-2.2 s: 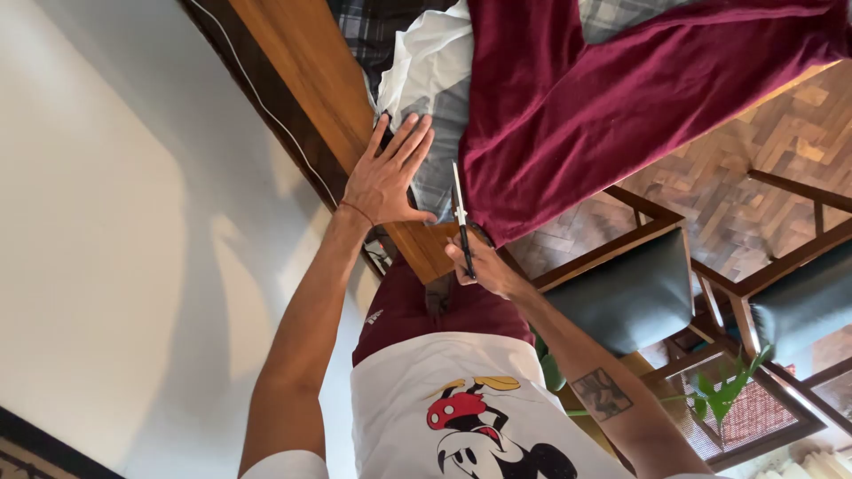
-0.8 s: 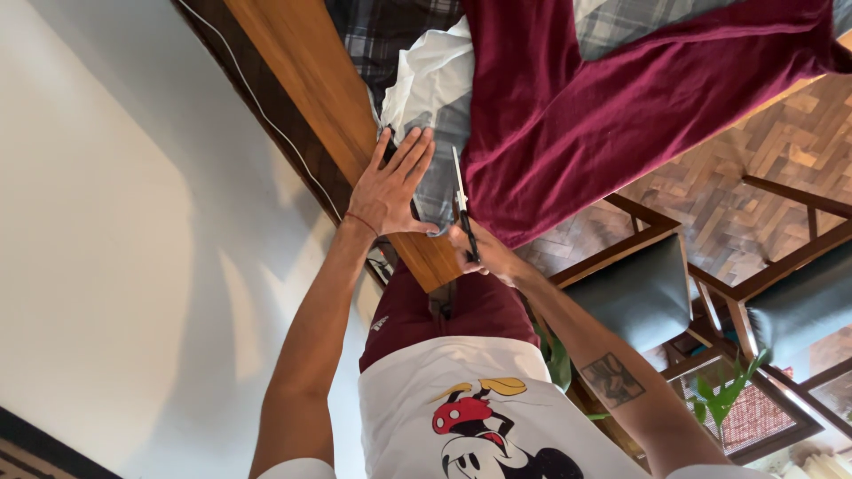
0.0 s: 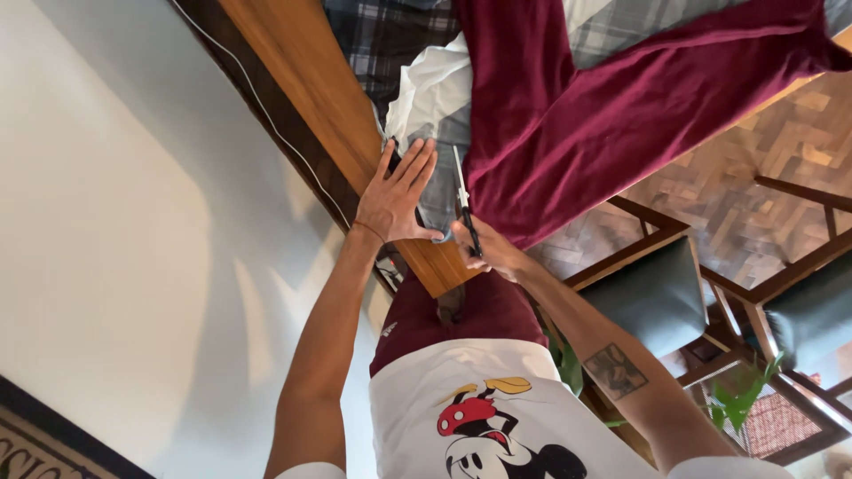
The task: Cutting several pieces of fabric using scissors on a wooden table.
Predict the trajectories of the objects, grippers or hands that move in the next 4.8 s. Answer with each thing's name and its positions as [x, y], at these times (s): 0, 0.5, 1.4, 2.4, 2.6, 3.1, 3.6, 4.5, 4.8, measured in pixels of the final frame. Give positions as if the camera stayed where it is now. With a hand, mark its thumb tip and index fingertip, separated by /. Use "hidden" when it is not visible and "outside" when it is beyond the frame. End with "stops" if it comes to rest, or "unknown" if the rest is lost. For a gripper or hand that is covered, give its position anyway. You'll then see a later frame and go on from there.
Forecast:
black-handled scissors: [465, 204] [502, 315] [571, 296] [430, 262] [405, 220] [394, 183] [393, 173] stops
left hand: [442, 241]/[434, 150] [455, 256]/[450, 215] [423, 185]/[418, 156] [418, 111]/[449, 90] [426, 154]/[455, 140] [438, 154]/[451, 143] [464, 153]/[484, 151] [507, 115]/[525, 100] [473, 73]/[497, 73]
right hand: [455, 221]/[460, 237] [512, 337]/[491, 340] [584, 325]/[550, 328] [414, 282]/[399, 286] [385, 232]/[372, 241] [370, 181]/[356, 183] [369, 165]/[357, 165] stops

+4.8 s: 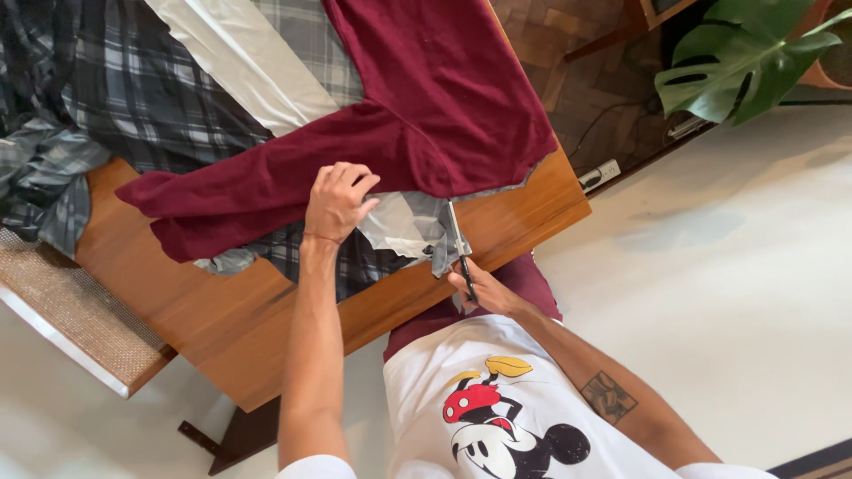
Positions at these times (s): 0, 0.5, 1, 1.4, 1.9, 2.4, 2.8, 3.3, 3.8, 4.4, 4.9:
left hand: [377, 198]/[374, 178] [360, 199]/[370, 185] [409, 195]/[410, 187] [444, 218]/[439, 208] [443, 217]/[439, 209] [443, 218]/[441, 210] [444, 219]/[440, 211] [435, 194]/[440, 177] [433, 182]/[439, 177] [439, 195]/[441, 184] [442, 215]/[439, 205]

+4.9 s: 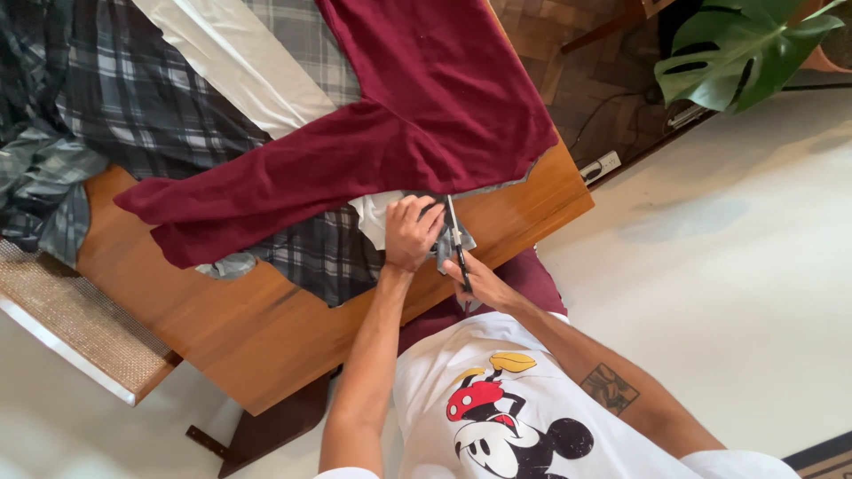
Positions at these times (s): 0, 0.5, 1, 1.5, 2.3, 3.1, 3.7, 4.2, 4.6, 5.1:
burgundy long-sleeved garment: [402, 104] [402, 104] [402, 104] [402, 104] [402, 104] [402, 104] [402, 104] [405, 100] [444, 85] [451, 78]
left hand: [442, 213]/[439, 203] [443, 210]/[436, 201] [441, 208]/[437, 198] [443, 211]/[438, 201] [442, 212]/[437, 202] [374, 203]/[368, 206] [158, 200]/[142, 214] [141, 225]/[120, 242] [390, 86]/[377, 44] unknown
right hand: [447, 262]/[451, 272] [448, 261]/[454, 271] [450, 258]/[458, 271] [448, 256]/[455, 267] [451, 245]/[460, 259] [454, 242]/[461, 252] [455, 244]/[463, 255] [453, 244]/[455, 253] [453, 243]/[460, 254] [459, 249]/[461, 258]

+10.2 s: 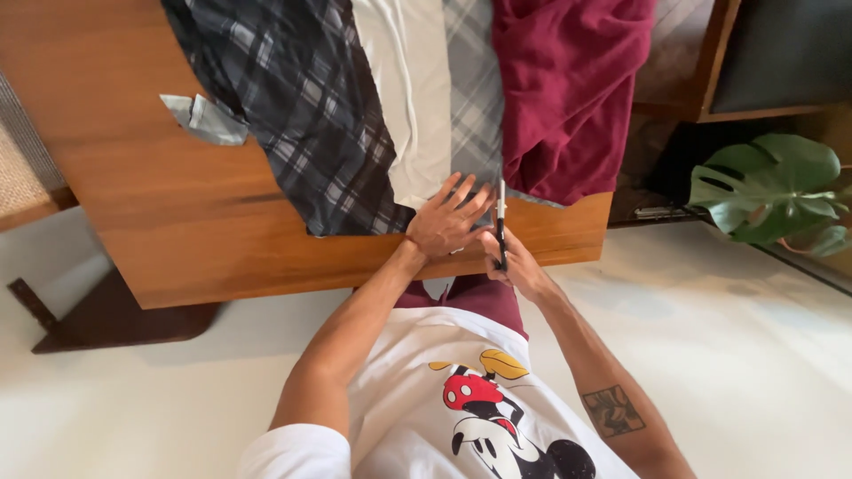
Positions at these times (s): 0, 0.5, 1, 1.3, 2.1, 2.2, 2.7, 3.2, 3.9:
black-handled scissors: [501, 218] [504, 206] [509, 197] [511, 191] [518, 166] [518, 165] [525, 152] [525, 134] [528, 122]
right hand: [488, 234]/[477, 240] [491, 222]/[491, 239] [496, 213]/[499, 228] [497, 206]/[504, 223] [506, 183]/[518, 206] [507, 180]/[515, 202] [513, 168]/[521, 193] [519, 156]/[528, 194] [521, 138]/[529, 172]

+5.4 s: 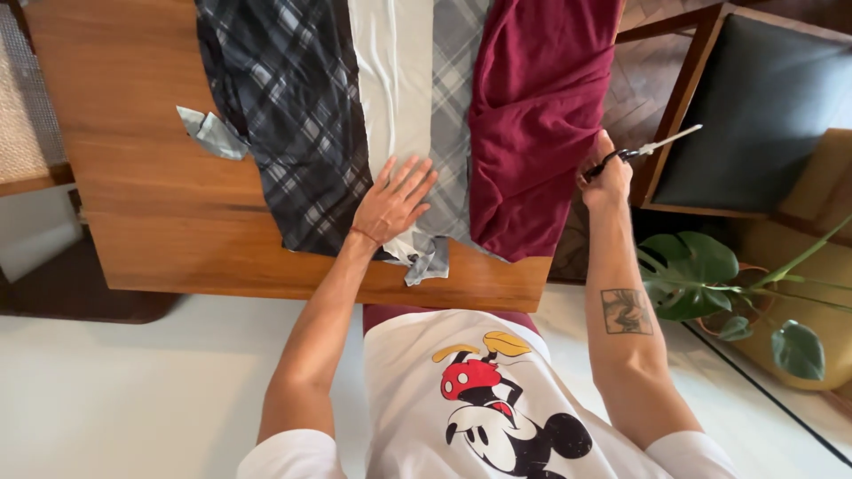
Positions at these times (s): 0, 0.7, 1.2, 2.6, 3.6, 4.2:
black-handled scissors: [642, 150] [667, 150] [517, 105] [477, 35] [518, 129] [464, 152]
burgundy long-sleeved garment: [537, 122] [557, 137] [550, 153] [538, 153] [550, 117] [546, 108]
left hand: [428, 204]/[434, 172] [454, 191]/[447, 161] [430, 148]/[407, 102] [401, 137]/[394, 122] [352, 88]/[352, 60] [294, 166]/[293, 125]
right hand: [604, 131]/[602, 142] [593, 131]/[621, 144] [463, 149]/[489, 136] [487, 96]/[511, 45] [501, 150]/[517, 141] [487, 169]/[482, 128]

